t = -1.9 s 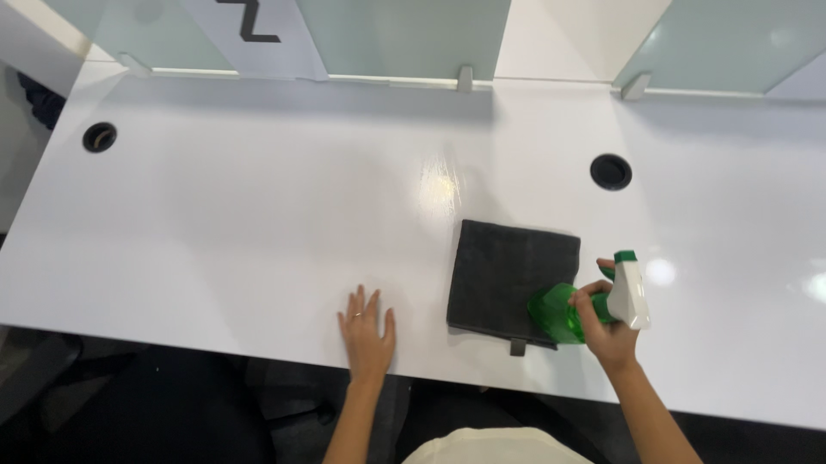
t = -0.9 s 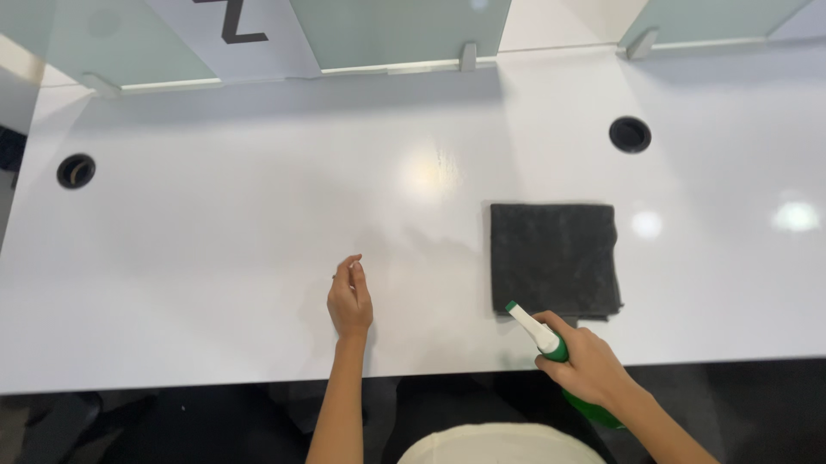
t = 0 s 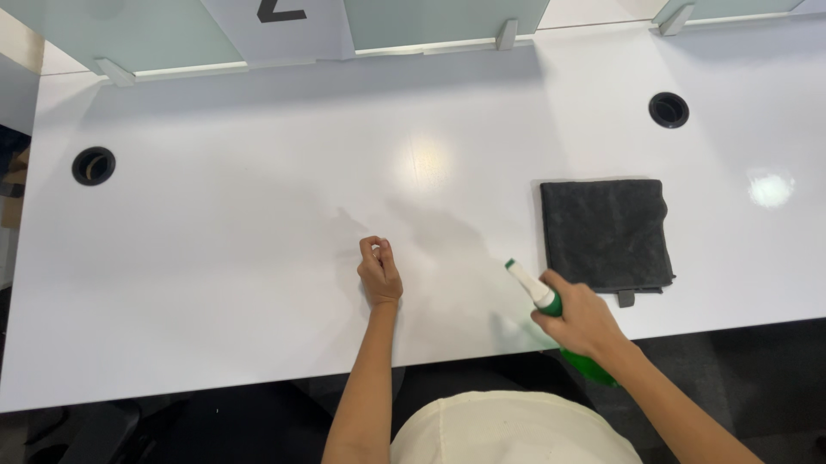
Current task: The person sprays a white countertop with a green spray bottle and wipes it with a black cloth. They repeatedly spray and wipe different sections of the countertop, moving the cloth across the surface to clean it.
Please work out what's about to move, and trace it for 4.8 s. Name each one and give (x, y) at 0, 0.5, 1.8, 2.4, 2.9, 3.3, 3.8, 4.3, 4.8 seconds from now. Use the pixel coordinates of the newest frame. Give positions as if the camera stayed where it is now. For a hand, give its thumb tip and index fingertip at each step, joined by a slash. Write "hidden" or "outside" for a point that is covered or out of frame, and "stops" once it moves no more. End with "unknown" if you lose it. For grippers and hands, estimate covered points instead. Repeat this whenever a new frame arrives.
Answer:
folded black cloth: (605, 236) (605, 236) (605, 236) (605, 236) (605, 236) (605, 236) (545, 232) (547, 221) (551, 218)
green spray bottle: (561, 320) (576, 335) (560, 315) (562, 337) (563, 349) (585, 331) (654, 324) (700, 316) (684, 308)
left hand: (382, 240)/(383, 246) (387, 240)/(387, 246) (389, 236)/(391, 245) (387, 236)/(391, 245) (383, 232)/(388, 240) (395, 218)/(397, 231) (554, 226)/(549, 193) (559, 213)/(561, 191) (548, 216)/(556, 192)
right hand: (536, 317)/(541, 288) (543, 327)/(547, 284) (529, 307)/(528, 270) (532, 336)/(526, 300) (532, 353)/(526, 315) (556, 319)/(557, 279) (634, 308)/(640, 270) (680, 300)/(684, 262) (663, 292)/(665, 256)

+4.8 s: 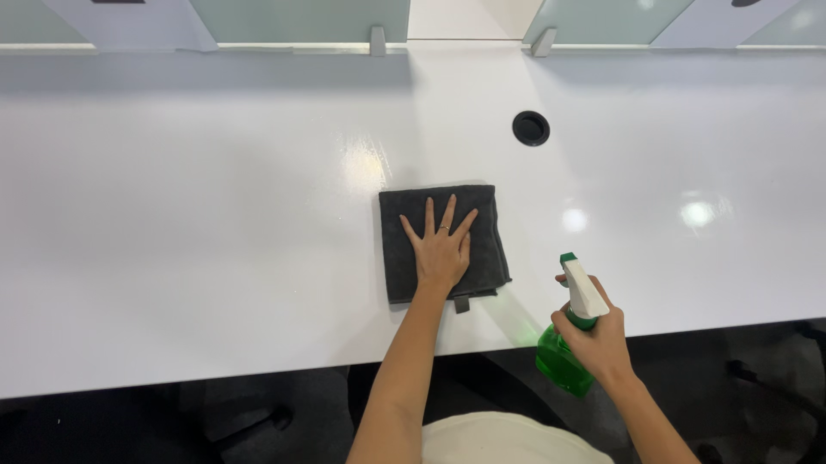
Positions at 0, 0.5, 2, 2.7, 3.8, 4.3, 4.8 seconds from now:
folded black cloth: (443, 244) (375, 256) (310, 293) (324, 161) (333, 93) stops
green spray bottle: (576, 330) (575, 338) (507, 269) (540, 266) (547, 243) (547, 246) (555, 243)
left hand: (467, 235)/(475, 211) (408, 241)/(415, 216) (411, 285)/(400, 249) (413, 180)/(399, 146) (396, 131)/(369, 98) (391, 122)/(370, 87) (386, 124)/(366, 91)
right hand: (558, 314)/(561, 278) (560, 323)/(563, 285) (502, 250)/(518, 219) (535, 249)/(555, 217) (539, 222)/(565, 194) (542, 226)/(568, 199) (552, 222)/(580, 196)

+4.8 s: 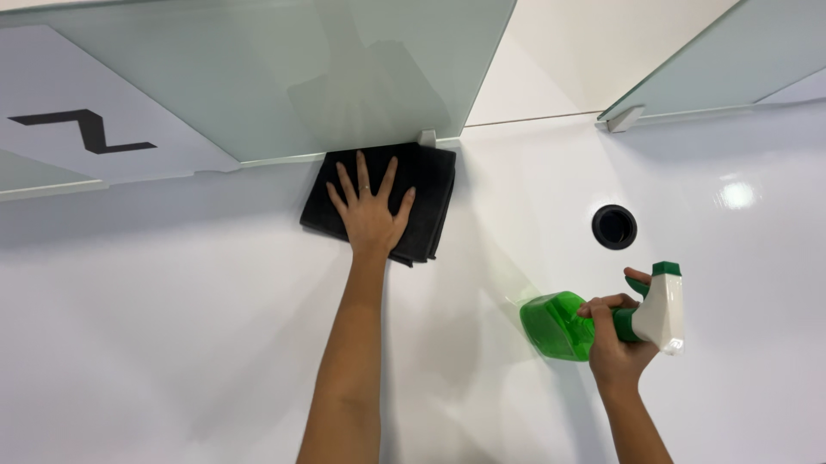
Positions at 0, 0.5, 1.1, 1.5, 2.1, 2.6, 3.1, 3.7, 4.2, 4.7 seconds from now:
folded black cloth: (381, 201) (406, 302) (389, 257) (377, 197) (377, 197) (392, 234) (389, 236) (372, 185) (399, 264) (407, 278)
green spray bottle: (601, 324) (597, 318) (597, 324) (607, 329) (600, 325) (604, 326) (598, 331) (596, 328) (586, 310) (591, 316)
left hand: (413, 191)/(393, 159) (433, 297)/(405, 268) (419, 244)/(385, 219) (404, 180)/(370, 158) (403, 195)/(375, 169) (405, 234)/(384, 245) (416, 240)/(393, 206) (398, 176)/(377, 146) (414, 273)/(400, 239) (443, 277)/(420, 239)

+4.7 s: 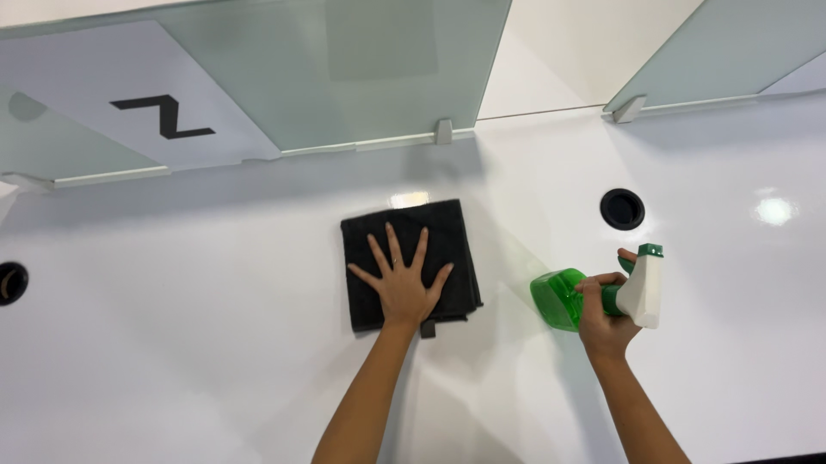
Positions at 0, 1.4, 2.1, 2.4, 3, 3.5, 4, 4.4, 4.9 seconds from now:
folded black cloth: (410, 264) (384, 395) (379, 401) (379, 401) (379, 401) (379, 401) (379, 401) (379, 401) (416, 374)
green spray bottle: (595, 299) (550, 409) (463, 454) (430, 449) (414, 450) (427, 410) (439, 394) (454, 402) (539, 421)
left hand: (448, 267)/(424, 230) (433, 378)/(416, 343) (229, 393)/(229, 396) (196, 404)/(201, 403) (192, 404)/(196, 401) (189, 403)/(194, 399) (190, 402)/(194, 399) (243, 367)/(243, 362) (458, 355)/(457, 322)
right hand: (593, 280)/(621, 255) (536, 387)/(550, 350) (441, 446)/(428, 408) outside/(395, 437) outside/(385, 440) (396, 416)/(390, 379) (414, 384)/(417, 365) (433, 384)/(428, 347) (529, 398)/(540, 361)

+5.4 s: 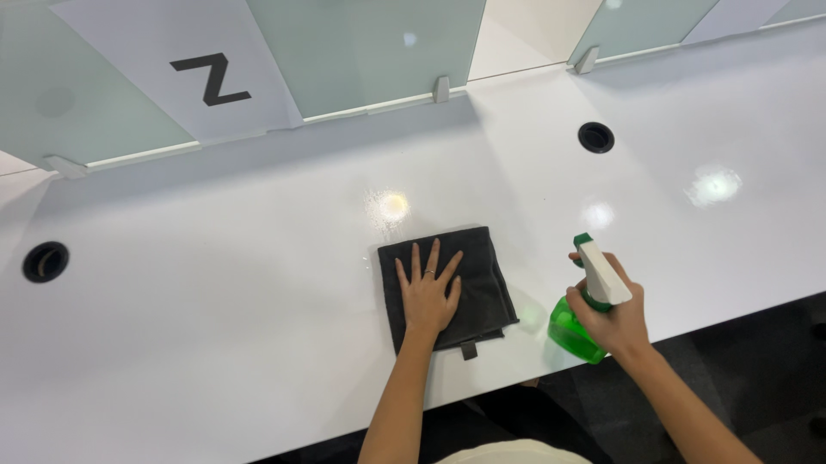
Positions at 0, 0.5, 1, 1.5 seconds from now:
folded black cloth: (445, 291) (389, 356) (403, 331) (415, 324)
left hand: (457, 278)/(460, 252) (394, 341)/(394, 312) (409, 311)/(402, 285) (438, 313)/(414, 285)

